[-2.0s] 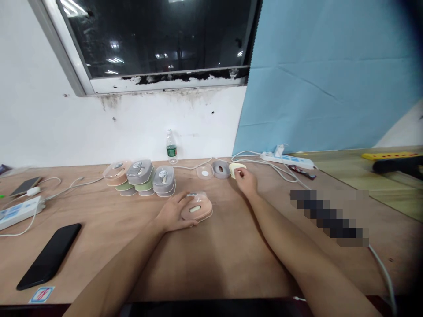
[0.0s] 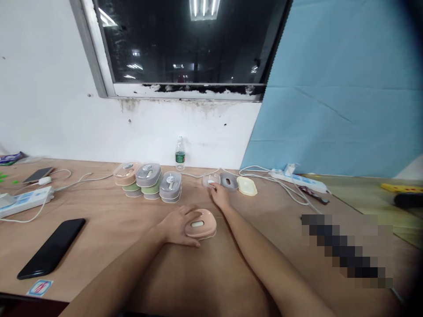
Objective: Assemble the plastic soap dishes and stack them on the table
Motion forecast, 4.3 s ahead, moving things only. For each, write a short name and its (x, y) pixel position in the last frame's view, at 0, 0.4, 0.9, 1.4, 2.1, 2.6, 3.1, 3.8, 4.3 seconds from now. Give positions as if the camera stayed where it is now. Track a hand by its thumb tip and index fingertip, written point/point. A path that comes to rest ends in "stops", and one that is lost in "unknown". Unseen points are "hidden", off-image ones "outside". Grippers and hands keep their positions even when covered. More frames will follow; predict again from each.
peach soap dish body: (201, 225) (199, 214) (195, 205) (197, 206) (195, 204) (197, 208) stops
pale yellow soap dish base: (202, 231) (199, 221) (196, 211) (206, 212) (238, 174) (257, 177) (252, 177) (252, 183) (253, 183)
left hand: (198, 248)/(203, 215) (196, 234)/(200, 209) (196, 223)/(195, 202) (196, 224)/(196, 203) (194, 222)/(193, 201) (196, 225)/(196, 204) (196, 227)/(198, 205) stops
right hand: (211, 187)/(209, 184) (210, 191)/(210, 184) (208, 202)/(203, 200) (210, 200)/(208, 195) (246, 186)/(249, 187) (261, 190)/(272, 188) (259, 189)/(263, 186) (252, 188)/(250, 188) (255, 191)/(254, 189)

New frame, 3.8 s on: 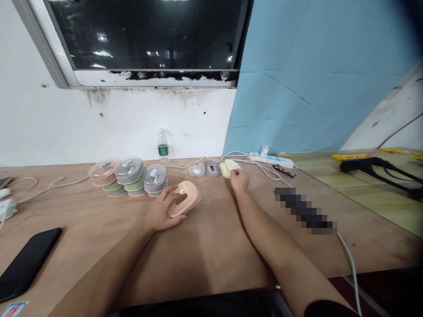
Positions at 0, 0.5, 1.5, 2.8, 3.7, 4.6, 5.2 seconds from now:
peach soap dish body: (184, 199) (184, 199) (183, 193) (207, 165) (209, 165) stops
left hand: (184, 216)/(183, 195) (184, 216)/(184, 194) (181, 210)/(180, 189) (179, 207)/(181, 202) (181, 208)/(182, 204) (171, 196)/(169, 186) (163, 190)/(157, 177)
right hand: (233, 172)/(231, 172) (236, 174)/(235, 172) (214, 173)/(216, 166) (213, 172)/(219, 163) (216, 173)/(214, 171) (214, 171)/(213, 167) (216, 172)/(210, 167)

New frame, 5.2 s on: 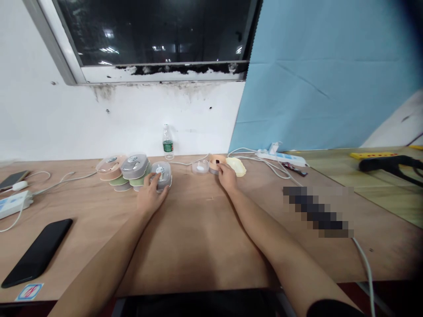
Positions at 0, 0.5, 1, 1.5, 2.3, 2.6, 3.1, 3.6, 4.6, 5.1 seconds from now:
gray soap dish body: (161, 175) (161, 175) (174, 178) (184, 189) (186, 191) (184, 191) (185, 192) (185, 191) (223, 157) (222, 154)
clear soap dish lid: (160, 170) (160, 170) (174, 175) (184, 184) (185, 179) (200, 161) (200, 166) stops
left hand: (167, 186)/(161, 173) (168, 187)/(157, 173) (176, 194)/(170, 179) (182, 203)/(177, 183) (179, 196)/(175, 178) (178, 196)/(177, 183) (181, 201)/(181, 188) (185, 208)/(181, 190) (183, 202)/(182, 188) (184, 207)/(183, 195)
right hand: (221, 169)/(215, 165) (219, 170)/(214, 164) (194, 184)/(193, 171) (192, 187)/(192, 174) (194, 173)/(193, 168) (204, 165)/(206, 162) (205, 171)/(199, 165) (201, 175)/(198, 167) (224, 164)/(221, 163) (225, 164)/(233, 159)

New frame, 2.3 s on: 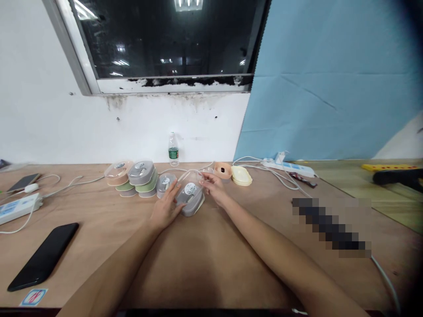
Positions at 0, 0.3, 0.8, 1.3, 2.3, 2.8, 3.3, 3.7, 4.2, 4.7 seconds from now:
gray soap dish body: (192, 199) (190, 200) (190, 200) (190, 200) (228, 166) (227, 163) (235, 162) (224, 168) (223, 168) (226, 166)
clear soap dish lid: (190, 187) (205, 169) (206, 174) stops
pale yellow soap dish base: (197, 208) (197, 206) (198, 206) (198, 206) (191, 201) stops
left hand: (184, 204)/(181, 186) (183, 204)/(182, 191) (186, 210)/(186, 196) (190, 217)/(186, 198) (189, 211)/(188, 196) (189, 216)/(188, 203) (188, 215)/(185, 209) stops
right hand: (200, 181)/(199, 176) (209, 173)/(211, 170) (210, 179)/(205, 173) (207, 183)/(203, 175) (230, 172)/(227, 171) (230, 173)/(239, 168) (238, 170)/(242, 167) (231, 168)/(232, 168) (222, 175)/(223, 169) (225, 178)/(219, 170)

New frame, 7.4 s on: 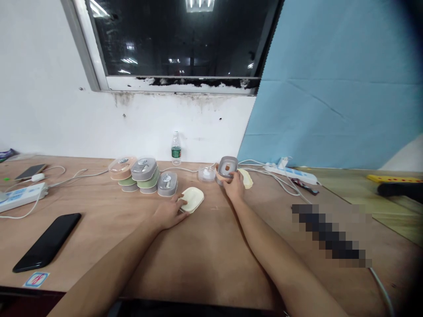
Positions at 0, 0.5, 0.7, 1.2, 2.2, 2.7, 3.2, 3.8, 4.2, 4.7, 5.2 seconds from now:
pale yellow soap dish base: (192, 200) (192, 200) (192, 200) (191, 199) (191, 200) (191, 192) (189, 183) (249, 170) (242, 173) (241, 175) (243, 177)
gray soap dish body: (167, 185) (167, 185) (167, 185) (167, 185) (167, 185) (167, 185) (167, 185) (167, 185) (167, 185) (169, 185) (177, 192)
clear soap dish lid: (167, 180) (167, 180) (167, 180) (167, 180) (167, 180) (167, 180) (167, 180) (167, 180) (167, 180) (168, 180) (176, 187)
left hand: (187, 214)/(187, 204) (188, 214)/(187, 204) (188, 214)/(187, 205) (188, 215)/(188, 204) (188, 214)/(188, 205) (187, 207)/(186, 204) (181, 201)/(186, 198) (176, 196)/(173, 187) (177, 200)/(174, 187) (176, 197)/(171, 183) (181, 201)/(177, 189)
right hand: (224, 180)/(229, 174) (220, 178)/(231, 175) (219, 177)/(234, 171) (218, 180)/(237, 170) (219, 178)/(231, 172) (211, 182)/(221, 169) (186, 204)/(186, 196) (257, 175)/(254, 172) (246, 179)/(243, 178) (243, 177)/(245, 182) (225, 182)/(224, 182)

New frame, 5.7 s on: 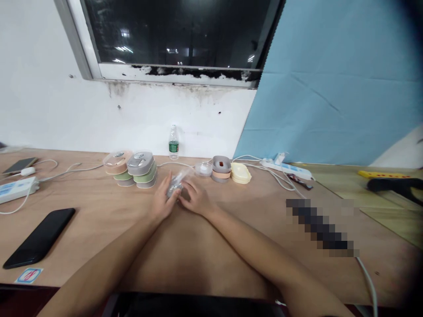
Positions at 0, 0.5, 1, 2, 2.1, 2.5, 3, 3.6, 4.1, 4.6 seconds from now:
gray soap dish body: (174, 188) (176, 188) (173, 187) (172, 174) (169, 172) (178, 180) (178, 181) (170, 173) (207, 148) (222, 161)
clear soap dish lid: (176, 182) (202, 162) (204, 168) stops
pale yellow soap dish base: hidden hidden hidden (178, 176) (182, 172) (237, 148) (242, 169) (246, 170) stops
left hand: (178, 188)/(173, 172) (183, 196)/(180, 180) (180, 198)/(172, 184) (171, 185)/(174, 177) (169, 184)/(171, 174) (179, 193)/(179, 180) (179, 193)/(178, 181) (168, 190)/(173, 175) (158, 177)/(152, 164) (146, 174)/(137, 163)
right hand: (181, 197)/(179, 185) (207, 172)/(203, 166) (206, 173)/(203, 165) (178, 194)/(178, 196) (184, 188)/(184, 190) (235, 157)/(232, 157) (246, 176)/(244, 175) (177, 196)/(174, 189) (211, 163)/(206, 157) (222, 167)/(219, 163)

